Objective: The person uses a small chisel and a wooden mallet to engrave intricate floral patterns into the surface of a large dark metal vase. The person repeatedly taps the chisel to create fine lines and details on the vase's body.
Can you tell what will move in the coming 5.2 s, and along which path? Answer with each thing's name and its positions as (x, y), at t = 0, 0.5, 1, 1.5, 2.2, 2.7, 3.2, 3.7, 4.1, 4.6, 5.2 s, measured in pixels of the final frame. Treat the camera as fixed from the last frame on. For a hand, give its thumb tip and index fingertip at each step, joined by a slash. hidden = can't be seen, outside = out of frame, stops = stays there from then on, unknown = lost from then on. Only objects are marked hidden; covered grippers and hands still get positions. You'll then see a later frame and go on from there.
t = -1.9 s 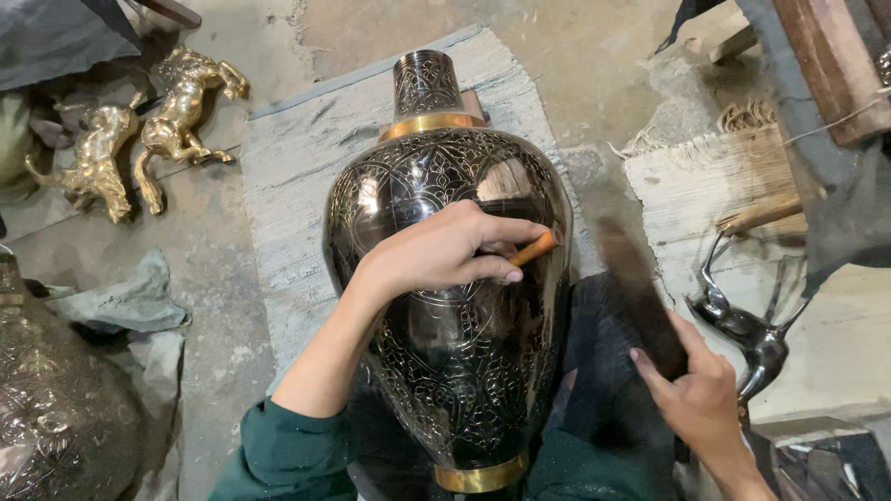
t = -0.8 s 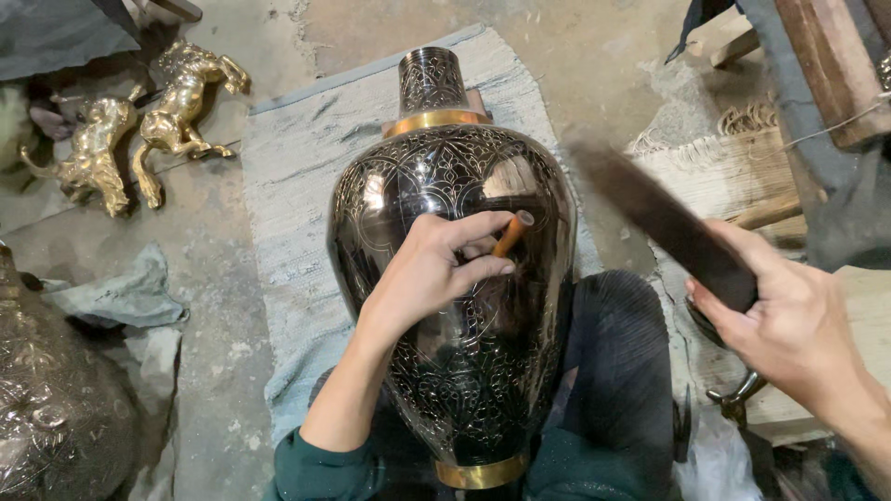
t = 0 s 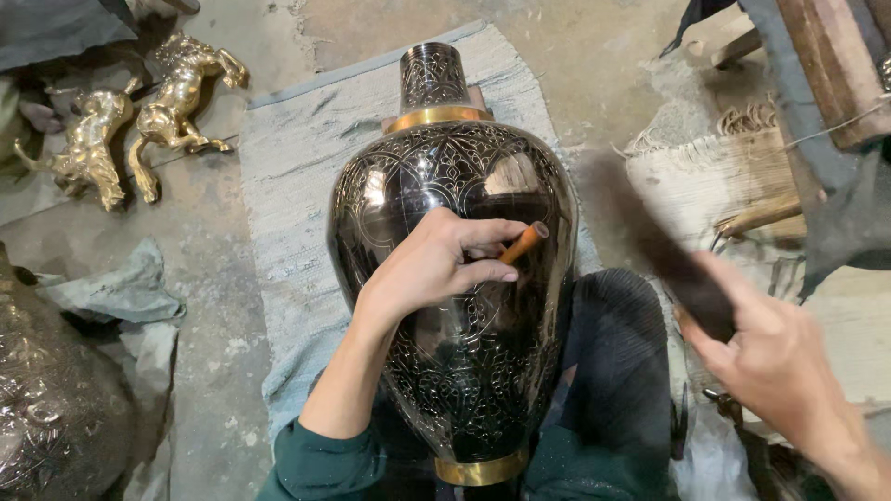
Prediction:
small orange-handled chisel: (519, 246) (522, 265) (296, 253) (346, 248) (395, 235) (472, 187) (491, 188) (464, 210) (455, 249) (451, 240) (456, 239)
flat dark wooden mallet: (668, 257) (623, 293) (637, 259) (619, 219) (666, 241) (637, 215) (650, 167) (627, 135) (535, 181) (521, 145) (557, 170)
left hand: (517, 278)/(529, 226) (515, 292)/(534, 246) (317, 251)/(304, 246) (358, 247)/(358, 238) (417, 240)/(415, 228) (492, 214)/(473, 161) (501, 216)/(486, 159) (490, 222)/(461, 179) (477, 241)/(448, 231) (474, 238)/(449, 224) (475, 236)/(460, 233)
right hand: (684, 319)/(696, 269) (662, 342)/(679, 295) (608, 293)/(609, 281) (585, 252)/(594, 255) (647, 293)/(668, 250) (676, 266)/(669, 202) (734, 207)/(708, 115) (735, 162)/(670, 71) (676, 152)/(566, 112) (669, 151)/(574, 78) (713, 156)/(599, 97)

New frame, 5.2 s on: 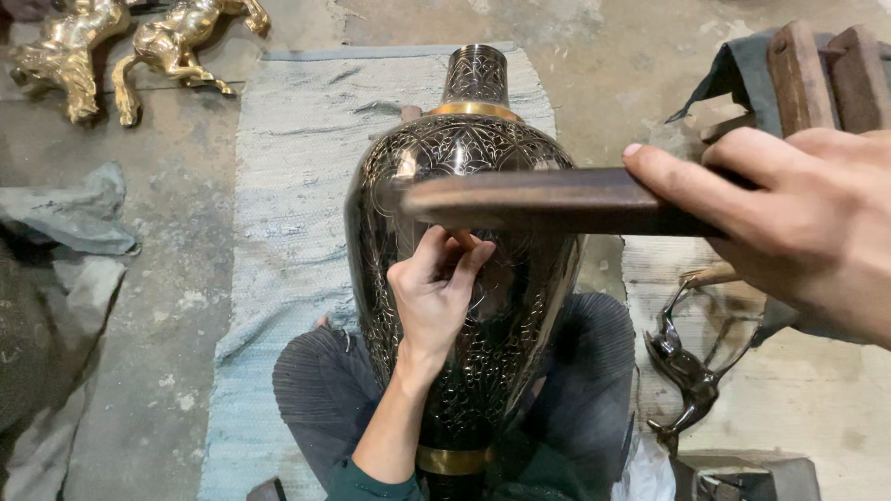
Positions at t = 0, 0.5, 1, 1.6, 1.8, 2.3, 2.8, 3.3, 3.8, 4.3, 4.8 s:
small orange-handled chisel: (464, 241) (472, 218) (483, 221) (532, 234) (524, 232) (544, 250) (476, 229) (475, 247) (458, 237) (478, 200) (491, 203)
flat dark wooden mallet: (578, 202) (619, 209) (621, 175) (692, 256) (682, 251) (692, 282) (619, 255) (582, 221) (593, 220) (621, 201) (635, 128)
left hand: (482, 242)/(470, 236) (492, 232)/(468, 194) (492, 239)/(483, 198) (530, 261)/(550, 211) (522, 260)/(534, 206) (528, 271)/(561, 234) (494, 241)/(479, 202) (493, 242)/(476, 213) (480, 232)/(467, 217) (493, 222)/(481, 174) (502, 227)/(493, 178)
right hand: (703, 224)/(634, 151) (707, 258)/(671, 181) (708, 236)/(684, 155) (690, 314)/(714, 255) (686, 307)/(711, 240) (678, 335)/(693, 282) (685, 308)/(667, 244) (707, 234)/(646, 170) (714, 257)/(660, 182) (701, 256)/(677, 183) (711, 201)/(685, 132)

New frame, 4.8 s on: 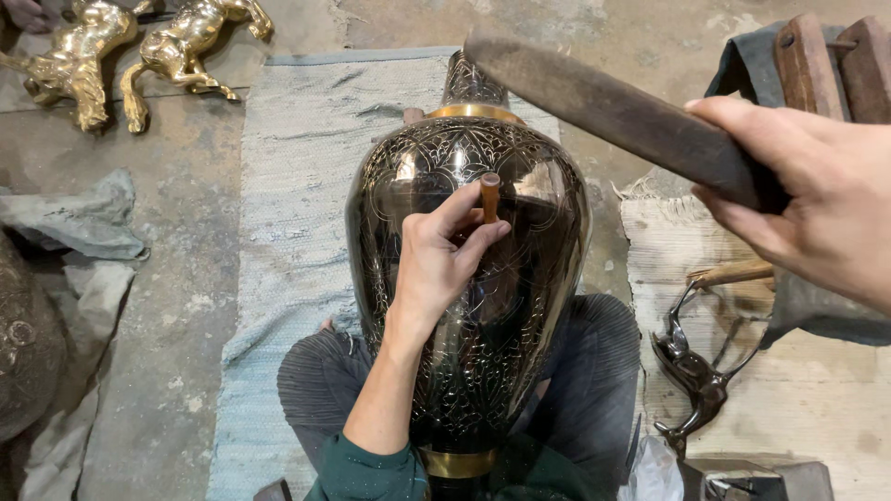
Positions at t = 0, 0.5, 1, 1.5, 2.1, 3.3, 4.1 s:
small orange-handled chisel: (490, 203) (467, 227) (475, 216) (497, 205) (545, 233) (489, 192) (495, 208)
flat dark wooden mallet: (633, 125) (577, 186) (610, 200) (652, 172) (674, 298) (641, 263) (627, 197)
left hand: (501, 227)/(491, 179) (491, 230)/(470, 213) (497, 228)/(478, 197) (505, 230)/(500, 180) (535, 262)/(568, 220) (503, 218)/(493, 160) (503, 224)/(501, 172)
right hand: (713, 198)/(684, 129) (690, 189)/(631, 134) (706, 234)/(670, 166) (720, 243)/(700, 162) (673, 340)/(707, 297) (676, 311)/(679, 256) (718, 232)/(686, 153)

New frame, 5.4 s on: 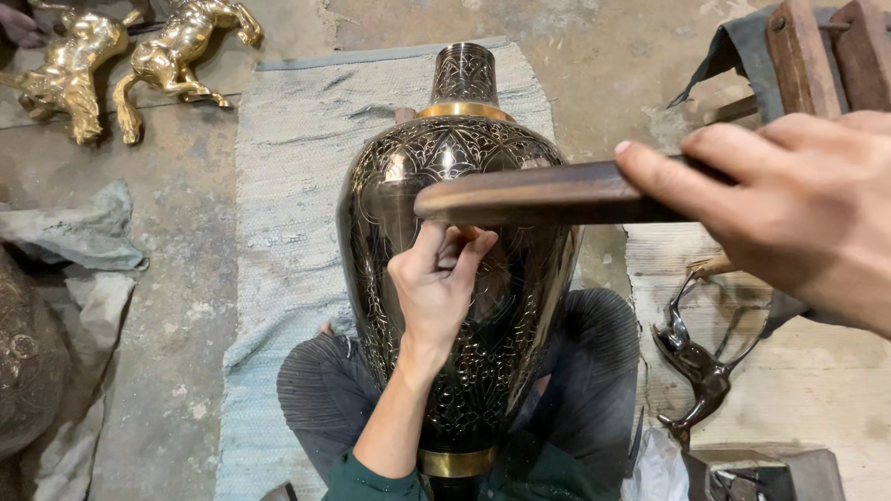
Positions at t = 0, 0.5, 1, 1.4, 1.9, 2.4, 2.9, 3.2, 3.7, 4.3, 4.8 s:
small orange-handled chisel: (469, 234) (483, 215) (476, 229) (441, 232) (510, 219) (509, 218) (522, 230) (499, 220) (454, 261) (452, 264) (474, 229)
flat dark wooden mallet: (574, 195) (618, 179) (587, 177) (594, 232) (623, 302) (634, 268) (643, 240) (655, 174) (561, 217) (560, 210) (604, 192)
left hand: (486, 232)/(469, 221) (496, 234)/(482, 199) (492, 237)/(476, 210) (442, 233)/(452, 217) (508, 251)/(513, 193) (510, 244)/(517, 183) (517, 253)/(533, 200) (505, 242)/(504, 189) (479, 248)/(451, 226) (480, 246)/(457, 224) (489, 238)/(478, 207)
right hand: (685, 209)/(621, 146) (706, 226)/(678, 144) (697, 232)/(659, 157) (718, 268)/(681, 184) (618, 344)/(638, 322) (654, 313)/(672, 279) (698, 278)/(701, 220) (710, 236)/(690, 167) (681, 191)/(625, 144) (668, 180)/(619, 132) (711, 209)/(668, 141)

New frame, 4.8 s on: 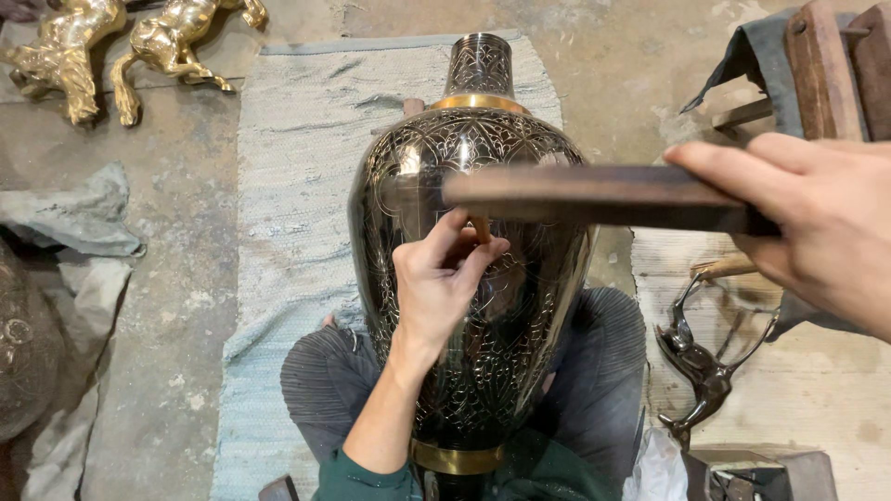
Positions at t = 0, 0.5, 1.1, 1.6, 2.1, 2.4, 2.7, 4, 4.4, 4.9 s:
small orange-handled chisel: (480, 228) (541, 244) (524, 219) (532, 226) (516, 226) (524, 234) (529, 252) (326, 242) (319, 243) (329, 247)
flat dark wooden mallet: (613, 196) (711, 266) (619, 280) (677, 264) (622, 266) (702, 235) (628, 280) (555, 383) stops
left hand: (495, 238)/(486, 206) (528, 268)/(561, 227) (522, 248)/(537, 199) (523, 254)/(547, 205) (514, 253)/(527, 202) (518, 260)/(536, 211) (516, 278)/(550, 238) (335, 244)/(339, 237) (327, 241)/(331, 240) (334, 254)/(342, 254)
right hand: (719, 218)/(680, 148) (679, 313)/(705, 272) (650, 335)/(655, 282) (678, 298)/(689, 249) (664, 314)/(669, 261) (662, 299)/(692, 256) (661, 317)/(674, 280) (579, 343)/(595, 317) (582, 223)/(547, 210) (575, 264)/(587, 229)

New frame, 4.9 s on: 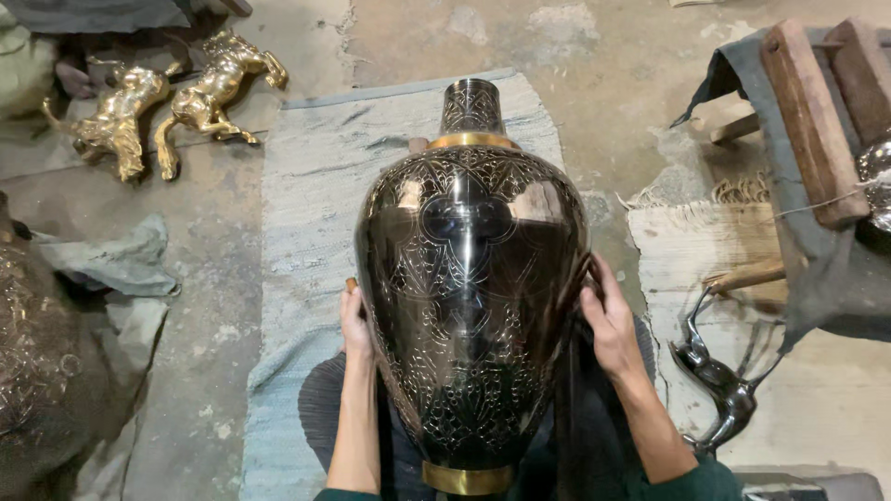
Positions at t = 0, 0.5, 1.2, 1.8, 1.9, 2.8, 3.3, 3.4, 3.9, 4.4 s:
small orange-handled chisel: (351, 285) (352, 268) (497, 220) (512, 234) (521, 239) (539, 259) (550, 286) (550, 289) (531, 254) (476, 238)
flat dark wooden mallet: (574, 404) (571, 391) (651, 330) (639, 251) (658, 245) (647, 338) (638, 339) (677, 337) (714, 240) (590, 196)
left hand: (356, 291)/(363, 291) (365, 276)/(362, 267) (505, 245)/(494, 193) (513, 260)/(514, 209) (516, 265)/(524, 213) (526, 283)/(557, 240) (529, 298)/(565, 274) (529, 302)/(564, 279) (524, 274)/(539, 230) (495, 259)/(473, 221)
right hand: (585, 288)/(595, 251) (553, 427)/(590, 370) (619, 374)/(636, 358) (685, 301)/(698, 263) (673, 299)/(693, 258) (623, 380)/(651, 348) (641, 369)/(670, 350) (642, 367)/(678, 346) (678, 313)/(706, 260) (687, 248)/(651, 177)

